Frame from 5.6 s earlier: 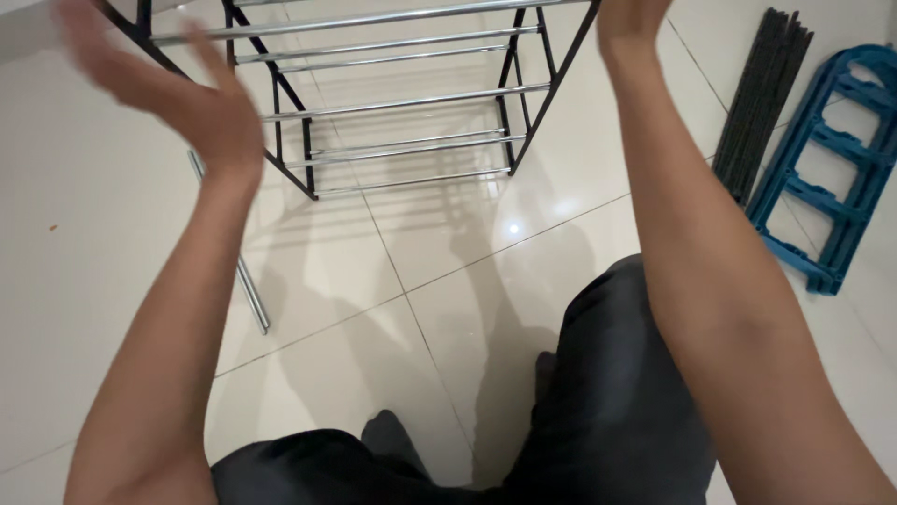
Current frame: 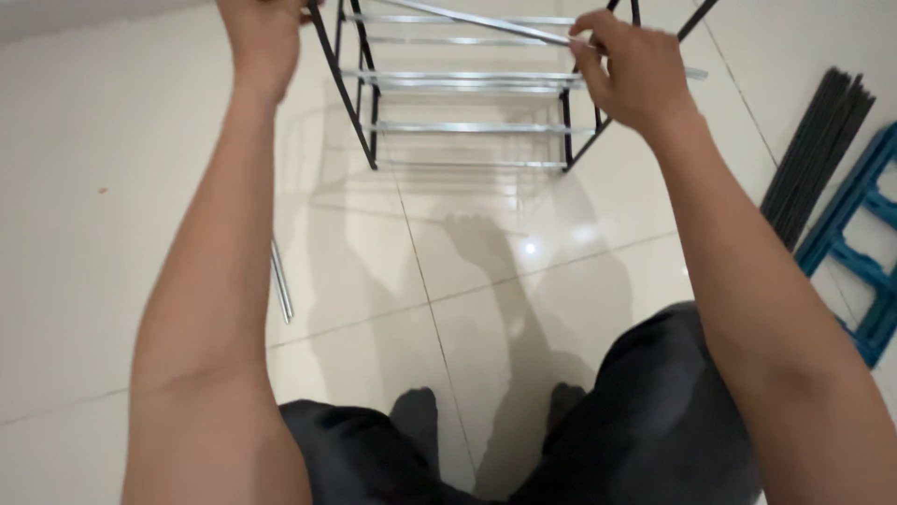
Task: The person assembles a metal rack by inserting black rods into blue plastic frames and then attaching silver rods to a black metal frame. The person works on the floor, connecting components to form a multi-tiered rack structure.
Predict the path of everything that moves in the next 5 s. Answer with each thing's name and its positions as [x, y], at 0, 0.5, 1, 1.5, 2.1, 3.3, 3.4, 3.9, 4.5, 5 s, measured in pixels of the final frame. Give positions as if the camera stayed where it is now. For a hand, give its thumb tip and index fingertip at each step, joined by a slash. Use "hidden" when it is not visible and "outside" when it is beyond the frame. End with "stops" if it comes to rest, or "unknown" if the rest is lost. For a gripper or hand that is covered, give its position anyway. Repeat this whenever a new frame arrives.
black metal rack with silver rails: hidden [476, 64] [484, 49] [462, 64] [488, 96] stops
silver metal rod: [521, 31] [512, 30] [523, 18] [490, 9] [451, 137] [270, 243] [255, 236] [221, 207] [211, 202] [232, 249]
right hand: [578, 50]/[585, 44] [579, 49]/[590, 47] [586, 52]/[596, 52] [604, 48]/[608, 67] [476, 175]/[470, 170] [372, 293]/[368, 280] [384, 288]/[378, 276] [397, 263]/[393, 256] [397, 254]/[393, 246] [397, 206]/[393, 194]

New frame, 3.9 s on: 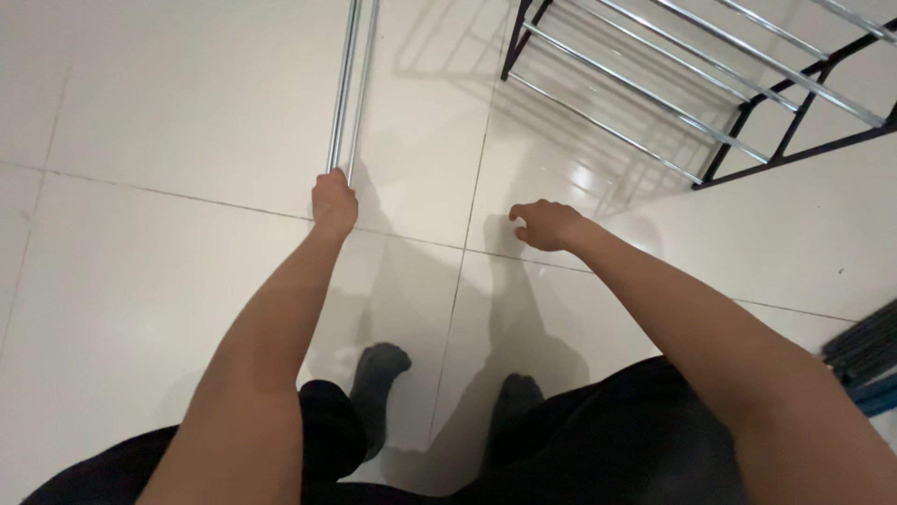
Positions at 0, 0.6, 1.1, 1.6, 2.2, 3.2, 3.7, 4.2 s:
black metal rack with silver rails: [697, 73] [697, 73] [697, 73] [697, 73] [723, 77] [813, 84] [789, 85] [791, 93]
silver metal rod: [362, 87] [357, 79] [419, 205] stops
left hand: [349, 190]/[342, 188] [358, 166]/[345, 170] [569, 123]/[556, 109] [621, 101]/[604, 83] [624, 77]/[623, 27] [746, 172]/[741, 130] [755, 174]/[753, 156] [737, 160]/[746, 137]
right hand: [518, 232]/[514, 219] [522, 221]/[518, 208] [567, 182]/[568, 162] [846, 211]/[862, 193] [881, 157]/[848, 154] [749, 181]/[761, 150] [772, 167]/[749, 159] [750, 169]/[758, 152]

